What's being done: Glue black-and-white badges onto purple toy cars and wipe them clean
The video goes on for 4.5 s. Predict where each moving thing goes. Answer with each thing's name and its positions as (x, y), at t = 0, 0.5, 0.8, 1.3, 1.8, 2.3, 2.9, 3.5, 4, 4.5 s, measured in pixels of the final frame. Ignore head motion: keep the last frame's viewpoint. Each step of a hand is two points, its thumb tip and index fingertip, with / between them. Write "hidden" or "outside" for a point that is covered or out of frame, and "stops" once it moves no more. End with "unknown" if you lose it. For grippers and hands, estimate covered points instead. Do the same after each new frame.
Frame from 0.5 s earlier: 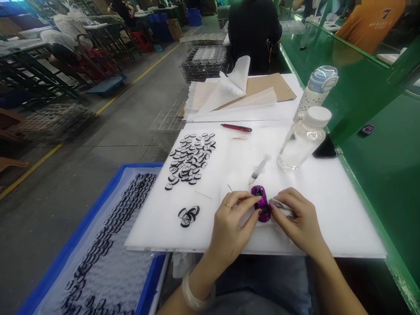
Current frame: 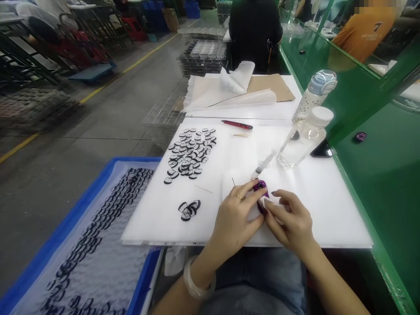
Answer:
purple toy car: (262, 195) (260, 199) (257, 199) (316, 229) (389, 267) outside hidden hidden hidden hidden
purple toy car: (360, 136) (360, 136) (360, 136) (360, 136) (383, 135) (341, 205) (251, 228) (257, 219) (254, 220) (253, 221)
white wiping cloth: (270, 206) (312, 195) (318, 192) stops
glue syringe: (264, 164) (264, 164) (264, 164) (264, 164) (264, 164) (264, 164) (268, 166) (336, 217) (314, 205) (317, 229)
left hand: (261, 209)/(268, 189) (267, 211)/(264, 202) (262, 226)/(253, 186) (261, 205)/(261, 199) (259, 201)/(261, 197) (264, 213)/(262, 192) (262, 241)/(267, 211) (275, 229)/(266, 201) stops
right hand: (272, 208)/(264, 203) (317, 178)/(323, 168) (262, 198)/(268, 177) (418, 230)/outside (358, 157)/(365, 160) (326, 205)/(320, 190) (263, 168)/(260, 171) (395, 215)/(319, 230) (358, 194)/(310, 216) (370, 239)/(310, 235)

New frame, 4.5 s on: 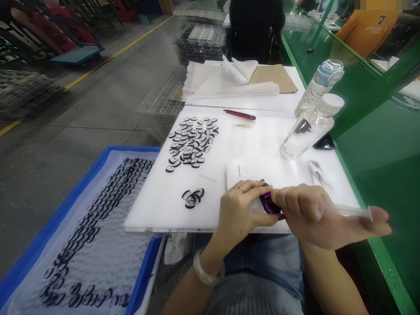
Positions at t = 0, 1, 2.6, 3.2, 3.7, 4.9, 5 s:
purple toy car: (269, 201) (270, 201) (264, 189) stops
white wiping cloth: (318, 173) hidden hidden (275, 254) (300, 218) (287, 201) (286, 189)
glue syringe: (331, 208) (332, 148) (265, 155) stops
black-and-white badge: hidden hidden (224, 204) (274, 225) (250, 220) (259, 208) (263, 196)
left hand: (278, 213)/(272, 189) (283, 220)/(273, 190) (218, 200)/(230, 199) (285, 242)/(284, 219) (239, 218)/(253, 210) (263, 211)/(259, 199) (263, 202)/(262, 193)
right hand: (390, 212)/(321, 216) (309, 130)/(289, 170) unknown

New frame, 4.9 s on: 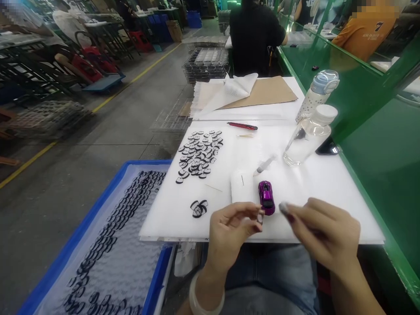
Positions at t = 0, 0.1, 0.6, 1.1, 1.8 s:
white wiping cloth: (286, 209) (286, 197) (285, 205) stops
black-and-white badge: (260, 217) (264, 205) (266, 202) stops
left hand: (264, 219)/(260, 208) (265, 210)/(263, 202) (267, 204)/(268, 193) (263, 201)/(268, 193) (269, 210)/(268, 193)
right hand: (286, 214)/(278, 211) (288, 201)/(282, 199) (277, 201)/(272, 200) (275, 201)/(272, 200) (289, 206)/(283, 204)

